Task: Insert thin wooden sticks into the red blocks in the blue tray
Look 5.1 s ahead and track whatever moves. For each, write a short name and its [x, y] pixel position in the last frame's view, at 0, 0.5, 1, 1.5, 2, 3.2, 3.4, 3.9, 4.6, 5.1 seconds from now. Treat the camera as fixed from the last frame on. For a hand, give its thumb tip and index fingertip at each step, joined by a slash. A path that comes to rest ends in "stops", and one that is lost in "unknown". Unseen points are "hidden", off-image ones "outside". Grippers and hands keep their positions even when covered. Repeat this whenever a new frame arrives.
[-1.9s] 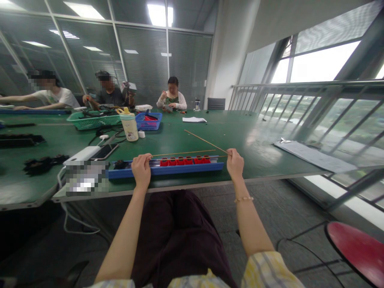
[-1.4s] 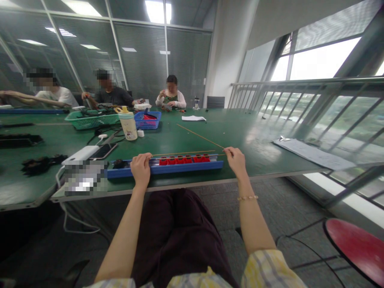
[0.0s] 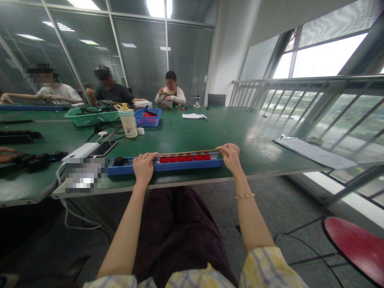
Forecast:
right hand: [222, 150]/[215, 150] [220, 151]/[214, 149] [217, 151]/[214, 152] [223, 148]/[220, 150] [224, 149]/[223, 147] [225, 148]/[221, 147] [223, 149]/[217, 149] [224, 149]/[218, 149] [229, 149]/[227, 149] [229, 148]/[224, 150]

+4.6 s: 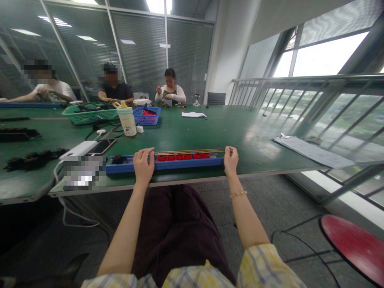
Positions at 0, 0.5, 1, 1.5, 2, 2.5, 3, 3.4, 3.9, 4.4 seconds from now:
thin wooden stick: [186, 153] [187, 153] [186, 153] [183, 153] [178, 153] [180, 153] [183, 153] stops
thin wooden stick: [189, 150] [190, 150] [187, 150] [184, 151] [179, 151] [180, 151] [185, 151] [186, 150] [189, 150] [193, 150]
left hand: [153, 153]/[155, 150] [157, 155]/[158, 155] [155, 154]/[154, 154] [149, 155]/[151, 154] [142, 156]/[142, 152] [144, 155]/[145, 152] [150, 155]/[151, 151] stops
right hand: [228, 147]/[226, 148] [228, 147]/[223, 149] [224, 147]/[221, 148] [220, 148]/[216, 147] [215, 150]/[210, 149] [218, 149]/[213, 149] [222, 148]/[218, 148] [224, 147]/[220, 148] [223, 148]/[224, 146] [225, 148]/[227, 149]

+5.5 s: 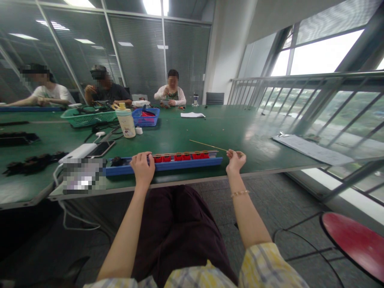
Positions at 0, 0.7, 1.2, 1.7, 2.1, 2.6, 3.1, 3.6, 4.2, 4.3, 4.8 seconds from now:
right hand: [235, 151]/[239, 152] [236, 148]/[235, 151] [231, 158]/[236, 160] [222, 146]/[219, 149] [217, 149]/[216, 154] [217, 149]/[213, 149] [219, 149]/[217, 149] [221, 149]/[219, 149] [224, 147]/[222, 148] [221, 148]/[220, 148] [225, 148]/[226, 148]

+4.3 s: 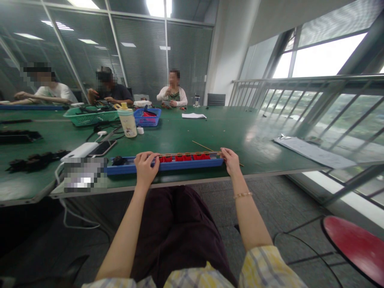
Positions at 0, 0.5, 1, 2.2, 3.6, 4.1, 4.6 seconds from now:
thin wooden stick: [191, 153] [192, 153] [193, 153] [208, 145] [213, 153] [217, 153] [218, 153]
right hand: [223, 149]/[221, 149] [226, 149]/[227, 149] [228, 147]/[227, 150] [235, 148]/[234, 150] [233, 164]/[234, 164] [238, 164]/[239, 163] [241, 162]/[240, 162]

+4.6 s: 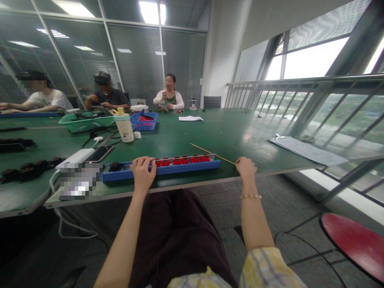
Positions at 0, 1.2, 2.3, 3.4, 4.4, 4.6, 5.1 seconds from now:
thin wooden stick: [215, 155] [183, 157] [199, 155] [222, 152] [217, 156] stops
left hand: [154, 162]/[155, 160] [146, 162]/[146, 159] [151, 163]/[153, 161] stops
right hand: [239, 163]/[238, 163] [214, 156]/[210, 157] [230, 153]/[224, 154] [247, 157]/[243, 155] [238, 166]/[237, 164] [236, 168]/[236, 166] [236, 167]/[233, 165]

